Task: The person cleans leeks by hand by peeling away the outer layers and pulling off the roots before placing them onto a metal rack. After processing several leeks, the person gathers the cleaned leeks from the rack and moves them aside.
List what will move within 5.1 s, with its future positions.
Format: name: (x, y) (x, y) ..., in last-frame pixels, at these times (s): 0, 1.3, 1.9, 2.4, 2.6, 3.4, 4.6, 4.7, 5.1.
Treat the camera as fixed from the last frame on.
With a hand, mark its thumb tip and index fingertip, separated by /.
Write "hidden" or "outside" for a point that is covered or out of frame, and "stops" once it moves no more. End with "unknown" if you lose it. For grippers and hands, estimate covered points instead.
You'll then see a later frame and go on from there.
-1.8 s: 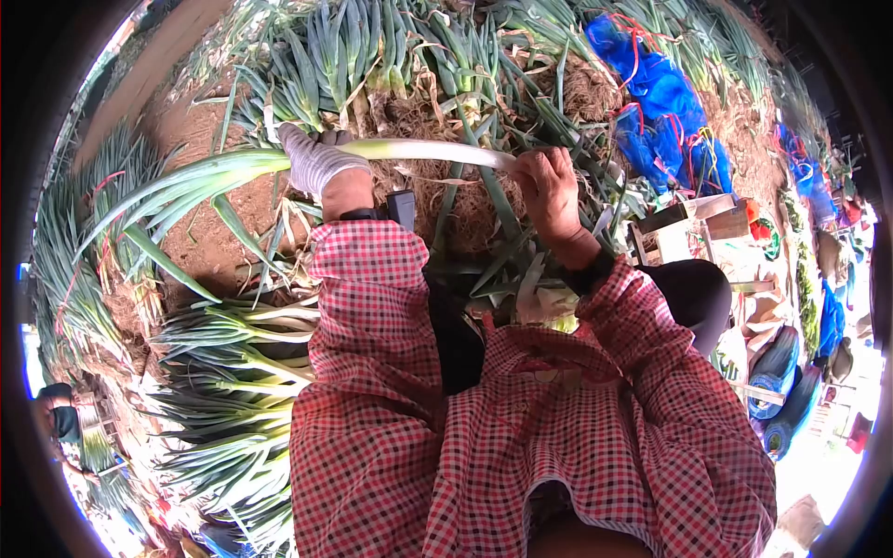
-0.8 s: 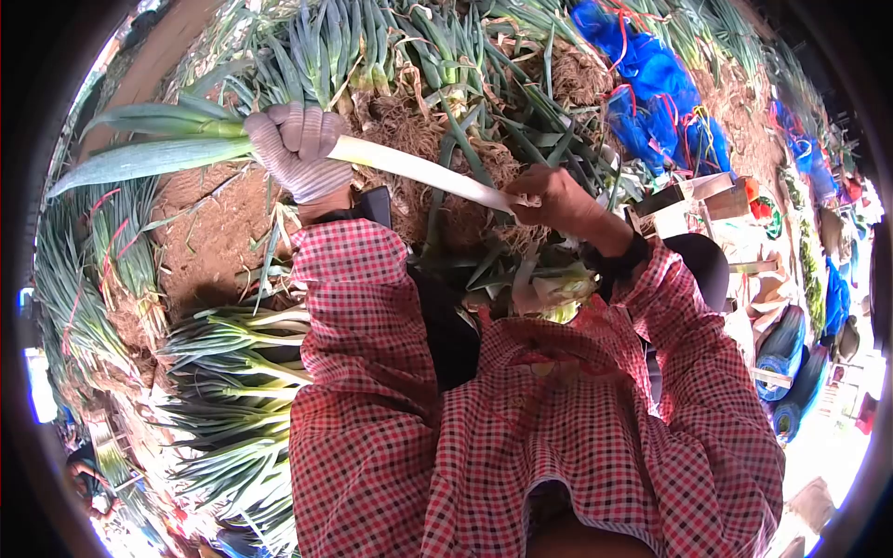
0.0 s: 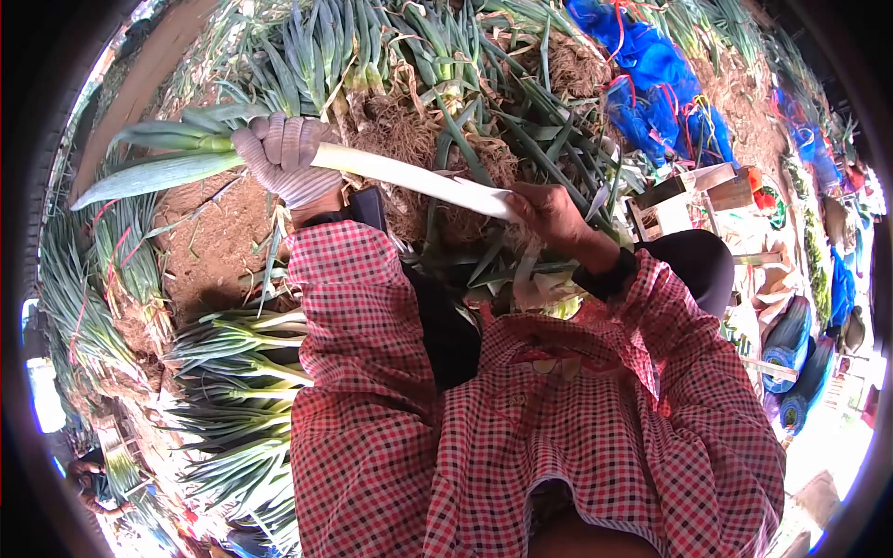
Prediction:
leek with white stalk and green leaves: (324, 155) (318, 153) (326, 148) (316, 148) (323, 144) (282, 131) (858, 343) (813, 301) (729, 263)
left hand: (235, 129)/(259, 149) (266, 127)/(278, 145) (273, 110)/(276, 141) (241, 125)/(259, 155) (245, 131)/(262, 161) (249, 121)/(288, 107) (687, 242)/(677, 231) (720, 242)/(713, 235) (723, 256)/(728, 242)
right hand: (509, 201)/(509, 199) (515, 175)/(513, 153) (517, 191)/(517, 182) (569, 171)/(575, 165) (548, 181)/(541, 162) (519, 247)/(524, 216) (859, 340)/(860, 322) (808, 315)/(808, 303) (724, 274)/(722, 275)

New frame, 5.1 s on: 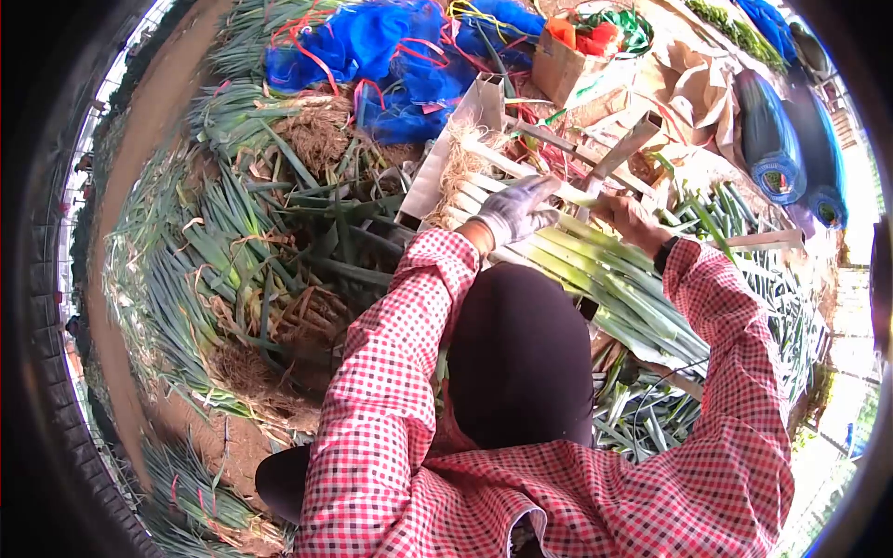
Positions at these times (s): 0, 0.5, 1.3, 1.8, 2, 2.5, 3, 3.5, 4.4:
leek with white stalk and green leaves: (586, 199) (595, 213) (600, 232) hidden hidden hidden hidden hidden hidden
leek with white stalk and green leaves: hidden hidden hidden hidden (232, 358) (242, 308) (209, 349) (225, 435) (126, 483)
left hand: (557, 216)/(557, 182) (515, 181)/(504, 170) (531, 178)/(518, 155) (266, 400)/(273, 391) (225, 416)/(232, 412) (279, 331)/(293, 328) (244, 393)/(252, 382) (275, 445)/(286, 425) unknown
right hand: (594, 213)/(597, 211) (612, 236)/(608, 202) (614, 267)/(619, 220) (595, 227)/(581, 189) (219, 503)/(222, 435) (301, 437)/(302, 435) (256, 380)/(254, 378) (246, 418)/(258, 428) outside

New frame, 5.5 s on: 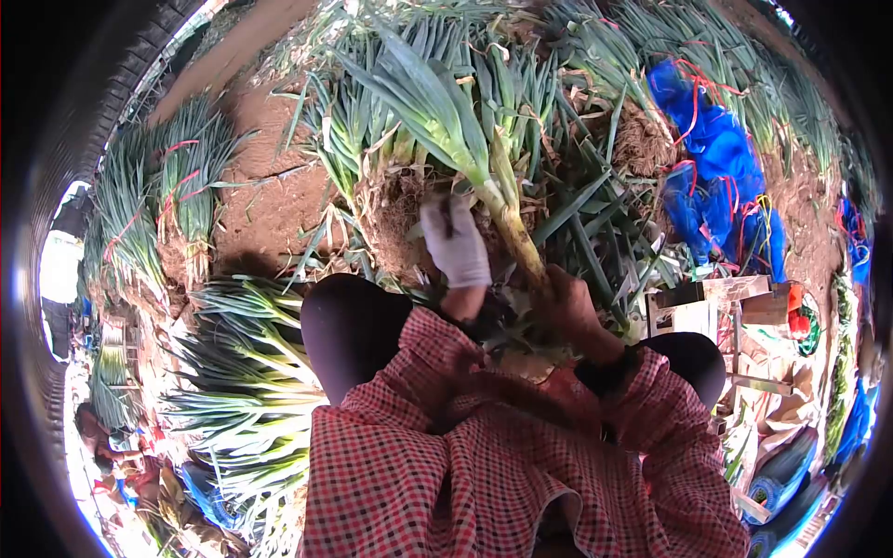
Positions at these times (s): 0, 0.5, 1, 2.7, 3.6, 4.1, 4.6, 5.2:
leek with white stalk and green leaves: (484, 184) (480, 193) (440, 165) (499, 138) (502, 162) (476, 170) (518, 132) (385, 168)
left hand: (456, 199)/(446, 190) (453, 160)/(478, 146) (542, 287)/(537, 277) (466, 206)/(464, 200) (497, 198)/(510, 202) (459, 166)/(467, 170) (547, 379)/(546, 366) (336, 155)/(380, 137)
right hand: (535, 295)/(539, 274) (539, 310)/(534, 317) (542, 271)/(546, 269) (559, 272)/(576, 271) (565, 276)/(582, 269) (552, 289)/(568, 276) (576, 261)/(590, 256) (605, 249)/(608, 212)

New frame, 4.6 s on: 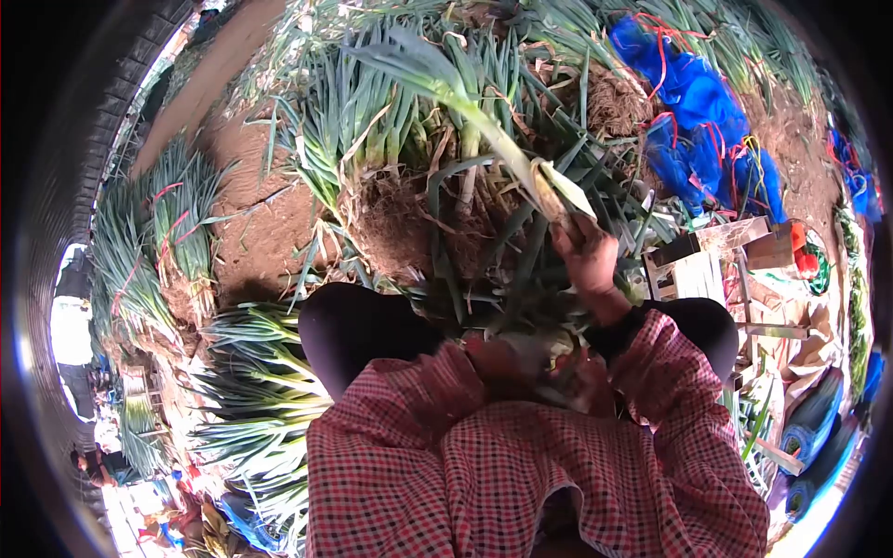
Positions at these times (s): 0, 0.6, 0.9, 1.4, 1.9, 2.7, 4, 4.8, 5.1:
leek with white stalk and green leaves: (472, 114) (346, 176) (347, 177) (337, 183) (305, 206) (313, 183) (309, 187) (325, 202) (324, 214)
left hand: (549, 355)/(547, 343) (296, 175)/(335, 149) (323, 179)/(355, 155) (299, 196)/(333, 169) (268, 212)/(305, 189) (305, 170)/(302, 167) (307, 171)/(295, 168) (258, 206)/(308, 177) (247, 213)/(293, 196)
right hand: (553, 232)/(568, 225) (583, 215)/(578, 177) (426, 204)/(427, 178) (434, 174)/(441, 169) (560, 221)/(571, 213) (400, 207)/(395, 187) (508, 233)/(510, 197) (365, 238)/(377, 210) (428, 194)/(422, 212)

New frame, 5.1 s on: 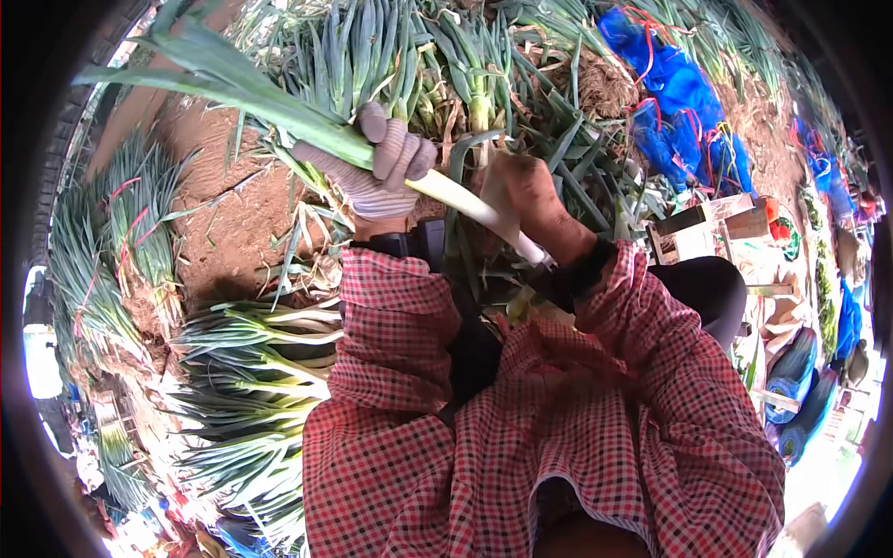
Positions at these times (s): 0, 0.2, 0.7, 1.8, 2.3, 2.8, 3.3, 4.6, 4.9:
leek with white stalk and green leaves: (391, 167) (373, 166) (356, 165) (328, 164) (399, 141) (396, 136) (393, 136) (402, 142) (396, 134)
left hand: (291, 159)/(373, 134) (273, 177)/(348, 142) (248, 177)/(316, 142) (293, 145)/(310, 147) (299, 136)/(361, 108) (324, 112)/(384, 112) (312, 112)/(381, 106) (354, 133)/(377, 135) (343, 118)/(368, 123)
right hand: (501, 155)/(487, 175) (576, 148)/(554, 157) (564, 224)/(568, 173) (641, 331)/(643, 304) (576, 200)/(580, 178) (545, 190)/(548, 177) (545, 188)/(549, 177) (639, 106)/(632, 104) (638, 112)/(642, 123)

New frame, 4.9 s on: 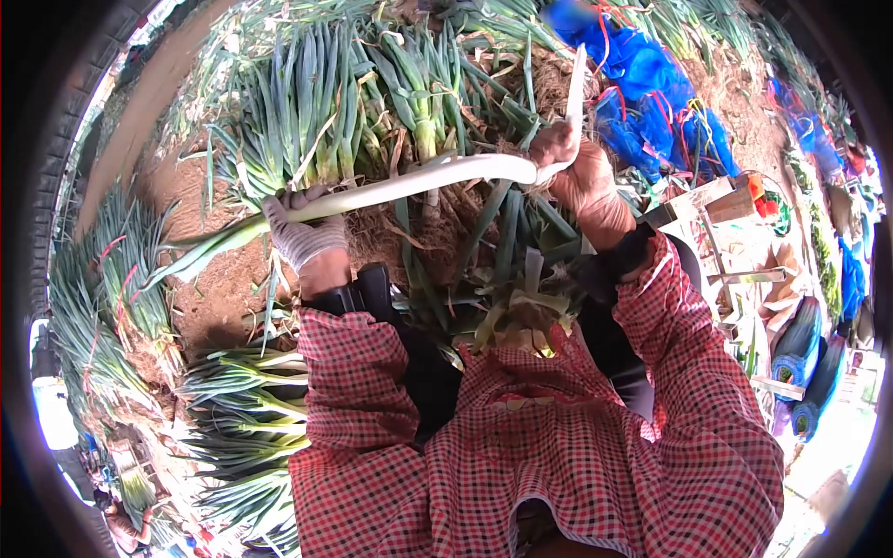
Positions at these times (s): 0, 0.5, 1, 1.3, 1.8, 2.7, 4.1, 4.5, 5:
leek with white stalk and green leaves: (300, 212) (275, 229) (292, 210) (298, 206) (296, 209) (288, 225) (294, 219) (288, 230) (273, 228)
left hand: (261, 196)/(285, 196) (222, 211)/(246, 223) (252, 181)/(269, 206) (258, 176)/(275, 198) (259, 176)/(274, 208) (218, 205)/(241, 219) (253, 201)/(273, 202) (251, 202)/(270, 203) (234, 196)/(247, 223)
right hand: (565, 121)/(570, 133) (568, 175)/(572, 155) (501, 235)/(495, 217) (505, 241)/(500, 222) (507, 233)/(502, 222) (492, 255)/(486, 253) (506, 218)/(523, 184) (500, 215)/(505, 197) (513, 211)/(521, 216)

